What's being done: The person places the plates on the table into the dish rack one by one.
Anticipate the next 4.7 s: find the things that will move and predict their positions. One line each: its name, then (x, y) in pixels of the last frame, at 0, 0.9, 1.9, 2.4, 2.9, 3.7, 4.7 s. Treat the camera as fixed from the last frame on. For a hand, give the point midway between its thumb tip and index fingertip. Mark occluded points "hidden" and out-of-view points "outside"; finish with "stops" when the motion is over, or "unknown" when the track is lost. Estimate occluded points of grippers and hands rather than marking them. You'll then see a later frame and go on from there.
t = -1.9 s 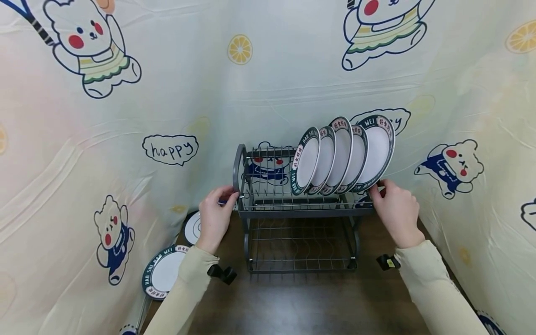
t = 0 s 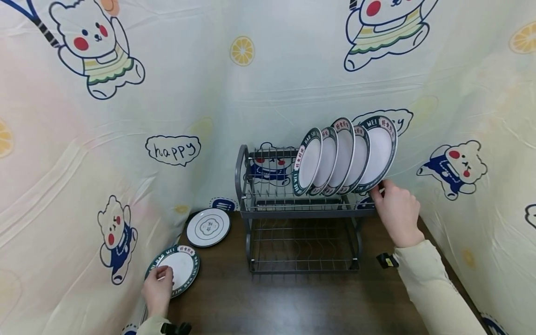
left hand: (157, 270) (149, 294) (147, 301) (150, 301) (148, 302) (145, 297) (145, 291)
right hand: (371, 189) (370, 189) (370, 188) (370, 188) (370, 188) (374, 187) (373, 202)

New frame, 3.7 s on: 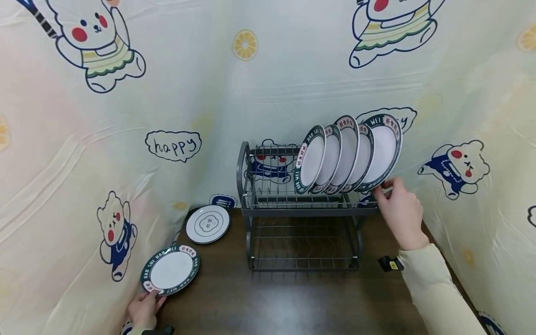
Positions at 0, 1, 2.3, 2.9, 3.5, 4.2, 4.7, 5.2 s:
white plate with green lettered rim: (170, 270) (172, 268) (178, 247) (181, 240) (183, 233) (187, 228) (192, 223) (203, 219)
left hand: (144, 294) (144, 288) (149, 265) (147, 257) (143, 250) (144, 243) (148, 237) (156, 233)
right hand: (377, 186) (376, 202) stops

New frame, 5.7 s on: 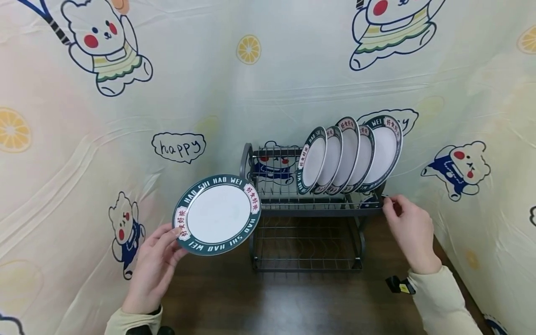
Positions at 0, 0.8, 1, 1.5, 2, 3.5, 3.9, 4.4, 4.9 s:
white plate with green lettered rim: (217, 214) (245, 212) (253, 212) (275, 212) (288, 218) (302, 216) (306, 210) (307, 201) (312, 182)
left hand: (173, 224) (199, 217) (208, 215) (229, 215) (243, 219) (238, 206) (228, 189) (233, 182) (236, 183)
right hand: (381, 200) (353, 205) (343, 207) (326, 215) (324, 215) (333, 207) (337, 202) (338, 190) (340, 174)

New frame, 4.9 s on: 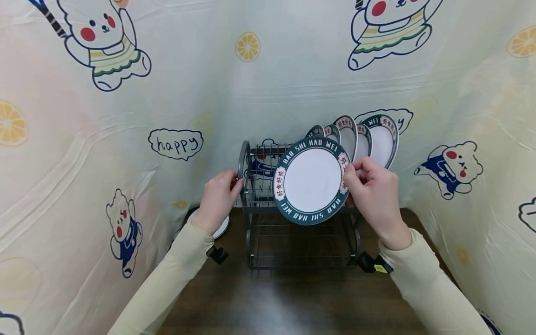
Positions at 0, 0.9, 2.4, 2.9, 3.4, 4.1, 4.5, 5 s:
white plate with green lettered rim: (312, 180) (313, 151) (297, 155) stops
right hand: (338, 171) (332, 141) (300, 142) (293, 144) (291, 143) (298, 144) (304, 145) (319, 154)

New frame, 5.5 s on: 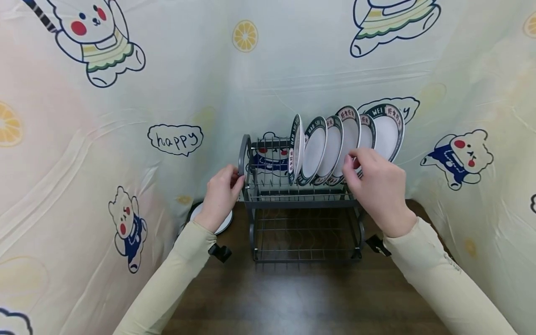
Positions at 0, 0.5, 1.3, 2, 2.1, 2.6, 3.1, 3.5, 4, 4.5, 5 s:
left hand: (235, 177) (235, 177) (235, 177) (234, 177) (235, 177) (230, 178) (213, 193) (205, 201) (195, 212) (189, 224) (187, 233)
right hand: (343, 158) (369, 166) (385, 185) (377, 187) stops

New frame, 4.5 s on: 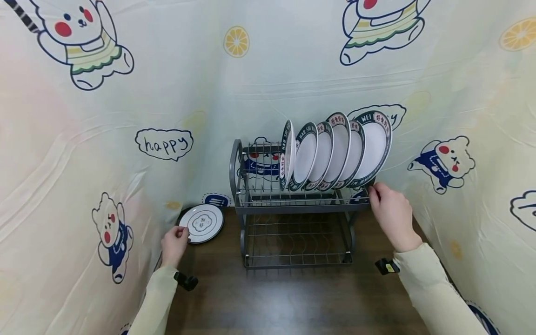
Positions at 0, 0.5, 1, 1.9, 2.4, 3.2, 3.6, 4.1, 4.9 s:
small white plate with line drawing: (201, 223) (201, 223) (200, 223) (201, 222) (200, 224) (198, 231) stops
left hand: (178, 230) (176, 239) (178, 244) (182, 244) (180, 250) (173, 254) (171, 254) (169, 253) (169, 249)

